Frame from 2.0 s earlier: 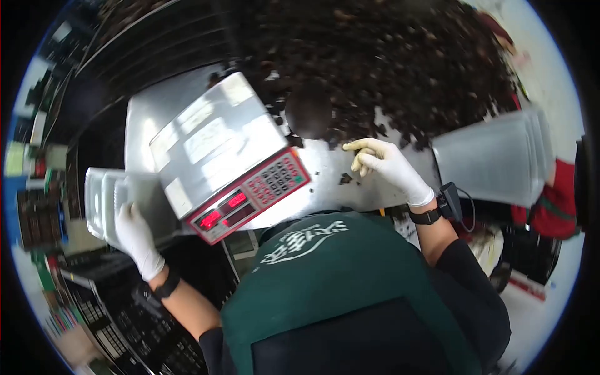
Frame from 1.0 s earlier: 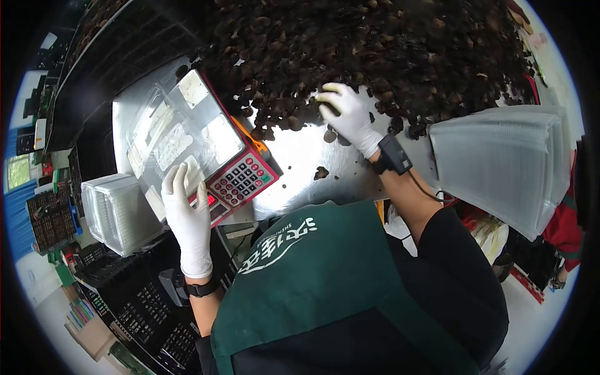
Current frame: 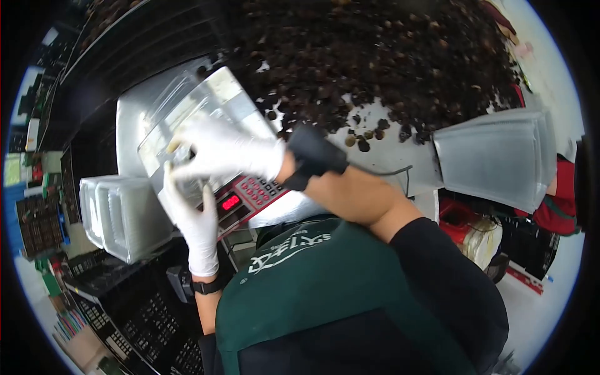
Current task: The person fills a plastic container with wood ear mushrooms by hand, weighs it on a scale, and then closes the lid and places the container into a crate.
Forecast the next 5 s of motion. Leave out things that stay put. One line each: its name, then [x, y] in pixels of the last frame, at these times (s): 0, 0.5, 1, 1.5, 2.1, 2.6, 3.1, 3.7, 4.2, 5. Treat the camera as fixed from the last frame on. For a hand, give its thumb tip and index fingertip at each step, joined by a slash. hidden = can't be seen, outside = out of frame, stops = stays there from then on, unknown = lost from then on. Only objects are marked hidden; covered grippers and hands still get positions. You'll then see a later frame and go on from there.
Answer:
clear plastic clamshell container: [187, 131] [207, 137] [204, 137] [200, 141] [206, 133] [200, 138] [205, 133] stops
handful of wood ear mushrooms: [184, 154] [212, 152] [212, 152] [212, 152] hidden hidden hidden hidden hidden hidden
handful of wood ear mushrooms: hidden hidden [315, 113] [305, 86] [216, 143] [216, 143] hidden hidden hidden hidden
left hand: [202, 185]/[169, 166] [203, 183]/[180, 161] [205, 185]/[185, 160] [208, 186]/[181, 160] [208, 178]/[177, 153] [207, 182]/[175, 155] [225, 146]/[217, 133] [220, 111]/[220, 109] [398, 201]/[422, 157] [248, 210]/[245, 187]
right hand: [179, 177]/[176, 148] [326, 139]/[322, 100] [316, 112]/[314, 107] [285, 67]/[275, 68] [252, 116]/[238, 85] [291, 97]/[280, 76] [328, 80]/[326, 78] [354, 60]/[333, 69] [351, 110]/[347, 101] [298, 93]/[301, 89]

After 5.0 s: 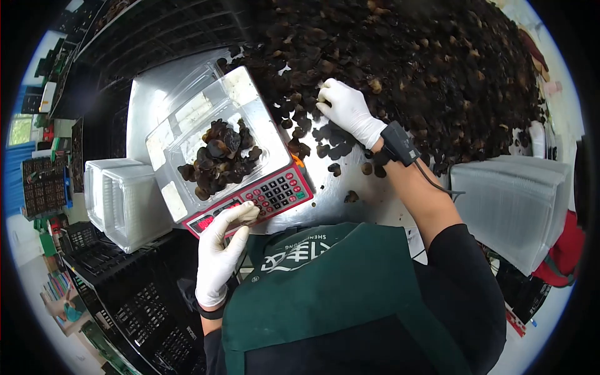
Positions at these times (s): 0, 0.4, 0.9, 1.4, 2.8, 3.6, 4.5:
clear plastic clamshell container: [212, 145] [212, 145] [212, 145] [197, 150] [214, 141] stops
handful of wood ear mushrooms: hidden [293, 89] [320, 83] [199, 169] [216, 149] hidden hidden
left hand: [248, 229]/[249, 205] [245, 225]/[245, 201] [175, 195]/[173, 182] [187, 189]/[168, 167] [227, 177]/[190, 132] [207, 149]/[202, 143] [417, 224]/[411, 213]
right hand: [319, 105]/[323, 100] [289, 95]/[281, 79] [317, 66]/[299, 72] [214, 175]/[187, 158] [276, 67]/[275, 63] [281, 50]/[270, 18] [368, 30]/[341, 32]

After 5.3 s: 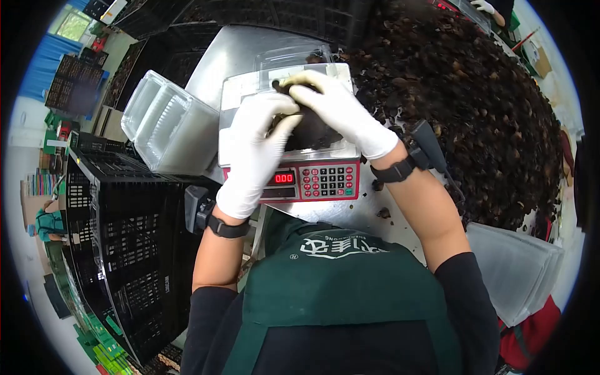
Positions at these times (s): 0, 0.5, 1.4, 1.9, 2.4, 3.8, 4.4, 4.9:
clear plastic clamshell container: [295, 103] [295, 103] [294, 107] [295, 124] [297, 116] [272, 186] [101, 235] hidden
clear plastic clamshell container: hidden hidden hidden hidden hidden [150, 130] [150, 130] [159, 107]
left hand: [297, 118]/[294, 108] [354, 197]/[365, 185] [252, 71]/[245, 57] [240, 138]/[250, 117] [264, 149]/[260, 133] [190, 269]/[177, 209] [84, 245]/[92, 242] [175, 137]/[173, 132]
right hand: [293, 91]/[285, 85] [352, 180]/[336, 170] [379, 186]/[376, 164] [337, 146]/[345, 106] [356, 110]/[341, 105] [292, 159]/[273, 137] [336, 140]/[319, 129] [392, 181]/[377, 171]

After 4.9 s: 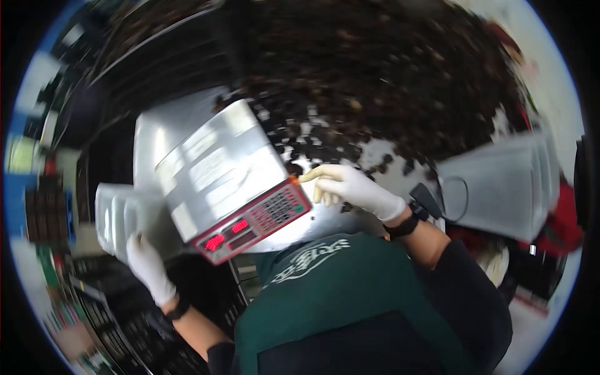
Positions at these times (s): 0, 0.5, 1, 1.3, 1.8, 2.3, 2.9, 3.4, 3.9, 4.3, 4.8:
clear plastic clamshell container: [118, 217] [101, 173] [221, 158] [220, 159] [217, 165] [218, 157] [218, 157] [218, 157] [218, 157] [218, 157] [224, 160]
handful of wood ear mushrooms: hidden hidden [344, 99] [351, 119] [321, 102] [248, 154] [220, 165] [232, 161] stops
left hand: [141, 236]/[138, 232] [139, 219]/[130, 210] [246, 197]/[247, 188] [249, 198]/[249, 188] [214, 196]/[209, 179] [237, 175]/[233, 162] [217, 184]/[213, 178] [219, 189]/[209, 170] [256, 175]/[252, 158] [221, 159]/[223, 149] [234, 180]/[234, 151]
right hand: [320, 183]/[304, 182] [386, 131]/[391, 101] [345, 101]/[343, 88] [353, 115]/[352, 103] [326, 81]/[308, 87] [226, 133]/[225, 157] [218, 153]/[207, 143] [251, 174]/[237, 171] [305, 153]/[288, 151] [394, 203]/[385, 197] [406, 147]/[409, 121]

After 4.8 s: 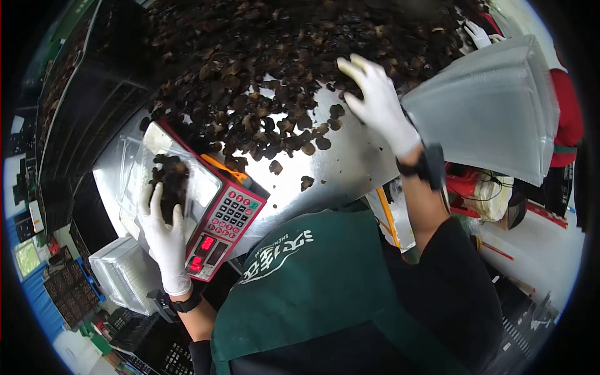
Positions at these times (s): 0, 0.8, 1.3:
right hand: [352, 94]/[344, 61] [288, 88]/[279, 50] [286, 72]/[285, 65]

